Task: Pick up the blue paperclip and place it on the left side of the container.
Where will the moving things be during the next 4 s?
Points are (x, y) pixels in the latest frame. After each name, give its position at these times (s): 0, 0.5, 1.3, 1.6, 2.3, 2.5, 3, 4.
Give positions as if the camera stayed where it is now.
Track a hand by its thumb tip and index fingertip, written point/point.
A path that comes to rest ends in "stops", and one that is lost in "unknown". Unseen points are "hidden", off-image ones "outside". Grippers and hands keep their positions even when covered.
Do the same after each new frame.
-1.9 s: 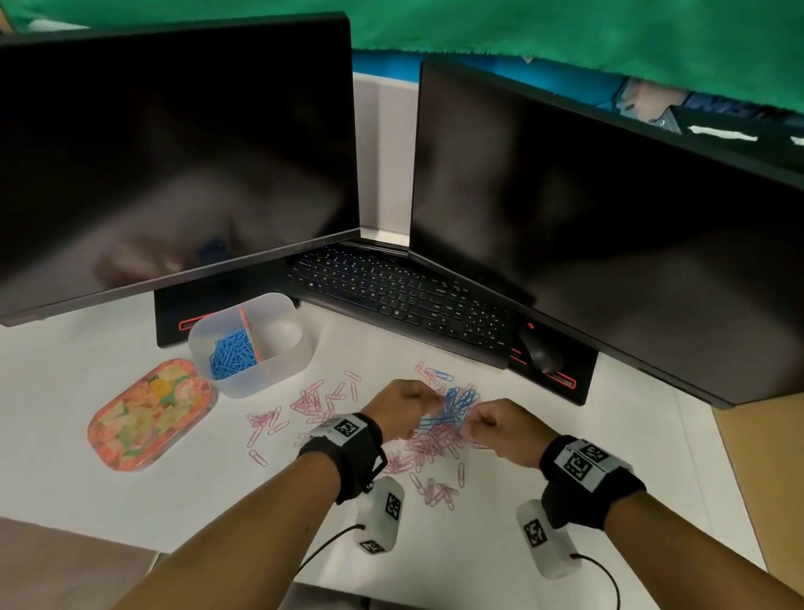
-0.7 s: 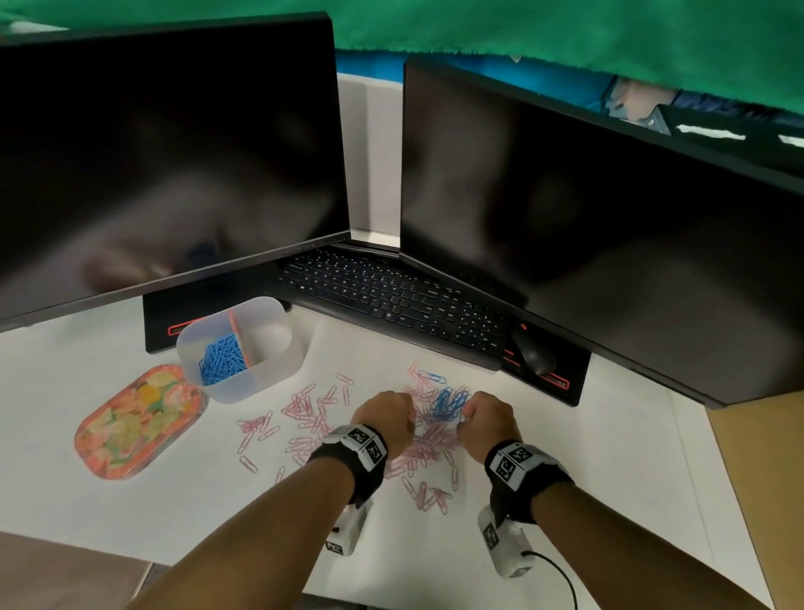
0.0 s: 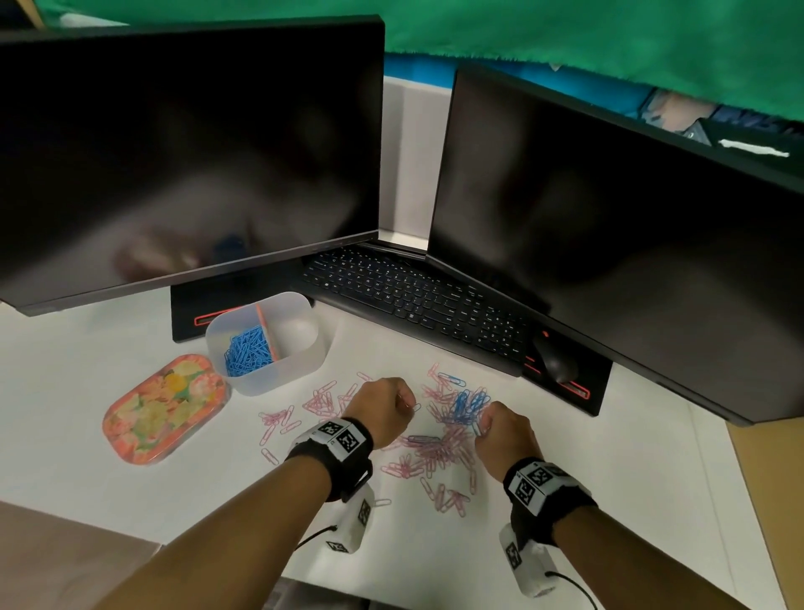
bunch of blue paperclips: hidden (353, 402) (230, 349) hidden hidden hidden hidden hidden
bunch of blue paperclips: (477, 428) (486, 414) (275, 351) hidden hidden hidden hidden hidden
left hand: (405, 403)/(411, 406) (355, 392)/(376, 386) (228, 326)/(244, 328) (225, 315)/(239, 315) (418, 425)/(424, 421) (417, 428)/(421, 427) (414, 416)/(430, 417) (438, 404)/(450, 399)
right hand: (486, 437)/(484, 428) (477, 417)/(476, 425) (252, 337)/(245, 341) (272, 326)/(261, 330) (494, 436)/(477, 439) (495, 411)/(484, 415) (487, 403)/(479, 393) (504, 404)/(494, 401)

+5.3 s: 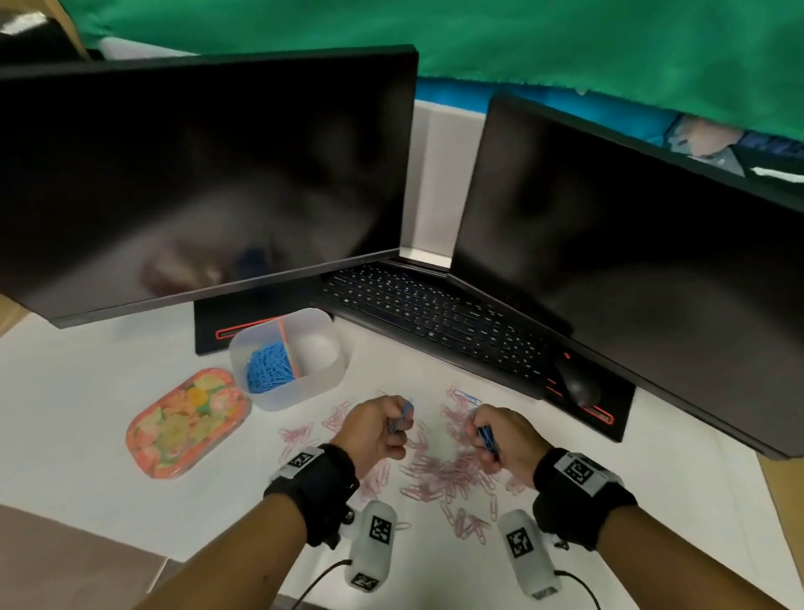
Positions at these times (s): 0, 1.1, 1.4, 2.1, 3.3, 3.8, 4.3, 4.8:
bunch of blue paperclips: hidden hidden (472, 423) (475, 437) (472, 438) (426, 420) (385, 410) (377, 412)
left hand: (398, 421)/(409, 419) (283, 334)/(295, 335) (387, 387)/(399, 393) (456, 428)/(468, 417) (448, 434)/(454, 437) (410, 435)/(430, 431) (396, 433)/(400, 429) (393, 432)/(395, 432)
right hand: (476, 423)/(473, 433) (364, 346)/(357, 346) (496, 400)/(487, 406) (493, 440)/(485, 442) (490, 437)/(485, 428) (488, 424)/(472, 424) (473, 402)/(471, 402) (478, 420)/(469, 410)

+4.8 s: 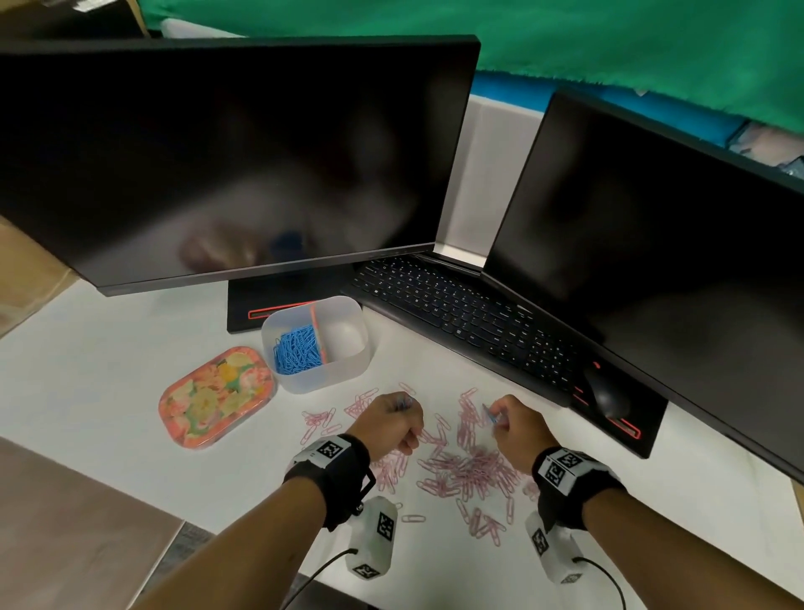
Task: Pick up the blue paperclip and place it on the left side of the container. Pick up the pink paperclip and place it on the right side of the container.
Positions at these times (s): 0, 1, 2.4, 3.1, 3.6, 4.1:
bunch of blue paperclips: (402, 404) (373, 402) hidden hidden hidden hidden
blue paperclip: (490, 415) (433, 410) hidden hidden hidden hidden
pile of pink paperclips: (471, 473) (471, 473) (471, 473) (419, 457) (456, 466) (438, 464)
left hand: (416, 426)/(419, 425) (399, 399)/(388, 417) (317, 366)/(331, 371) (404, 484)/(411, 418) (441, 468)/(446, 411) (366, 480)/(341, 417)
right hand: (502, 422)/(492, 410) (404, 412)/(417, 431) (421, 380)/(416, 366) (421, 462)/(423, 418) (475, 449)/(500, 415) (524, 501)/(557, 470)

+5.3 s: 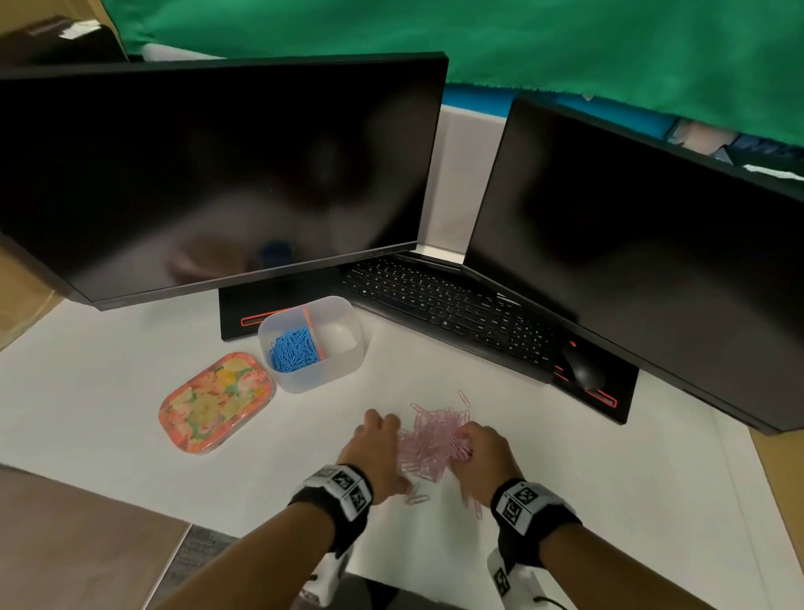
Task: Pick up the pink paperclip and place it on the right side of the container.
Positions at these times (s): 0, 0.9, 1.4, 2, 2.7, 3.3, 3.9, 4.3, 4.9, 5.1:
pile of pink paperclips: (433, 443) (432, 442) (432, 442) (432, 442) (425, 441) (440, 455) (440, 446) (420, 453) stops
bunch of pink paperclips: hidden (406, 410) (343, 314) hidden hidden hidden hidden hidden hidden hidden
bunch of pink paperclips: hidden (481, 430) (460, 403) (342, 313) hidden hidden hidden hidden hidden hidden
bunch of pink paperclips: hidden hidden hidden hidden hidden hidden hidden (422, 423) (345, 310) (340, 314)
bunch of pink paperclips: hidden hidden hidden hidden hidden hidden hidden (458, 436) (445, 407) (416, 380)
left hand: (412, 488)/(396, 426) (405, 411)/(410, 408) (346, 324)/(341, 318) (301, 423)/(303, 420) (378, 465)/(372, 404) (427, 486)/(428, 392) (430, 440)/(428, 439) (415, 422)/(425, 415) (350, 319)/(350, 314) (350, 333)/(345, 316)
right hand: (452, 459)/(455, 436) (474, 439)/(469, 433) (447, 413)/(443, 407) (338, 322)/(341, 319) (443, 417)/(442, 383) (481, 507)/(490, 441) (442, 446)/(441, 445) (457, 441)/(454, 454) (430, 410)/(433, 419) (403, 384)/(406, 394)

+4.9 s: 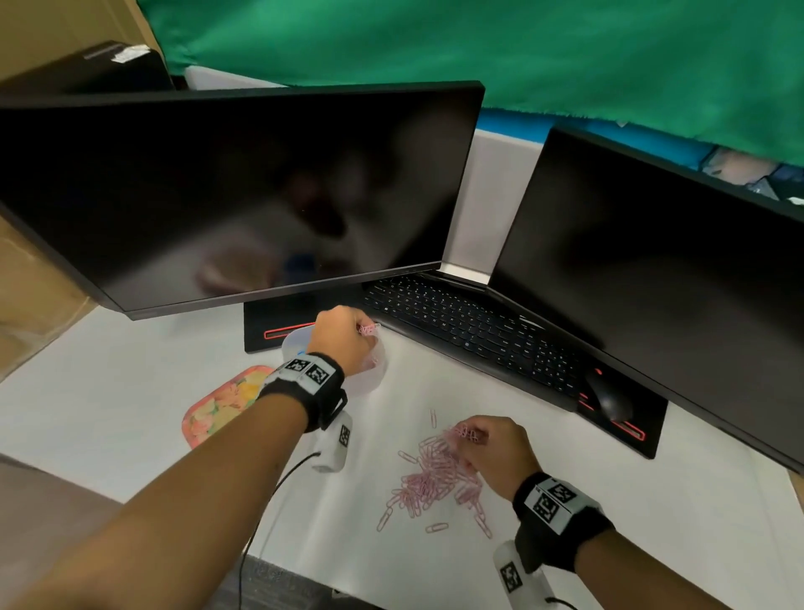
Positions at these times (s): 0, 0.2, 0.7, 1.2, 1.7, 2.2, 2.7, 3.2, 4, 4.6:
pile of pink paperclips: (437, 478) (437, 478) (437, 478) (437, 478) (433, 486) (438, 496) (439, 491) (436, 485) (423, 479) (423, 479)
bunch of pink paperclips: (467, 434) (439, 405) (374, 332) hidden hidden hidden hidden hidden hidden hidden
bunch of pink paperclips: hidden hidden hidden hidden hidden hidden hidden hidden (413, 440) (362, 352)
bunch of pink paperclips: hidden hidden hidden hidden hidden hidden hidden hidden (441, 472) (453, 460)
left hand: (373, 338)/(373, 334) (373, 352)/(367, 335) (349, 413)/(355, 417) (377, 523)/(373, 491) (414, 491)/(433, 425) (406, 510)/(429, 447) (427, 506)/(421, 463) (417, 468)/(427, 465) (416, 440)/(423, 436) (358, 339)/(354, 342)
right hand: (451, 437)/(455, 446) (426, 408)/(429, 419) (369, 343)/(365, 341) (466, 417)/(457, 390) (459, 487)/(439, 444) (472, 509)/(458, 457) (441, 501)/(443, 472) (439, 477)/(445, 481) (429, 471)/(435, 475) (447, 465)/(443, 466)

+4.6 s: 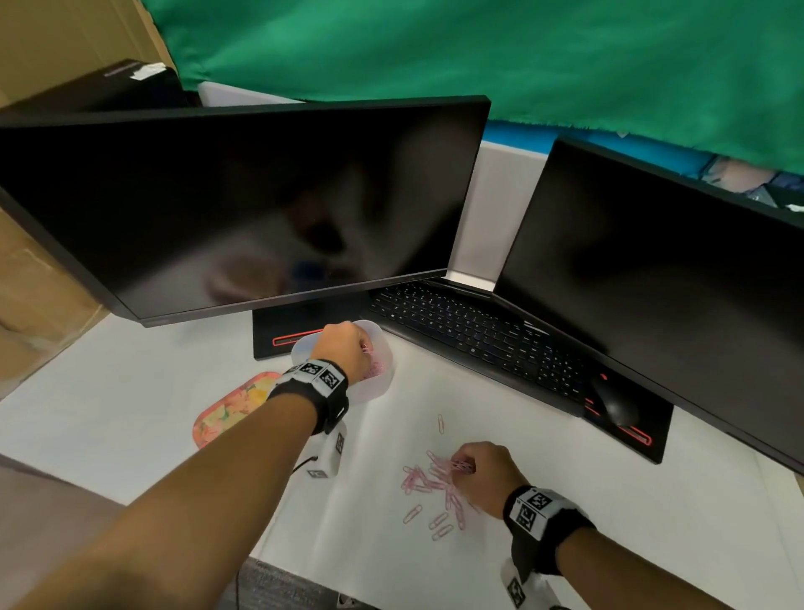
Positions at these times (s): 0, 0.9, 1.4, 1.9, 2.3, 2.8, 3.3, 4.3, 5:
bunch of pink paperclips: (461, 465) (366, 335) hidden hidden hidden hidden hidden hidden hidden
left hand: (366, 346)/(362, 348) (361, 423)/(366, 410) (391, 462)/(401, 417) (408, 523)/(410, 449) (442, 536)/(432, 468) (427, 487)/(421, 471) (424, 474)/(419, 473) (365, 345)/(361, 343) (375, 468)/(385, 444)
right hand: (456, 470)/(451, 471) (365, 341)/(365, 338) (454, 437)/(437, 407) (477, 505)/(466, 451) (445, 520)/(445, 467) (431, 492)/(433, 475) (443, 476)/(441, 478) (426, 389)/(418, 398) (435, 390)/(418, 382)

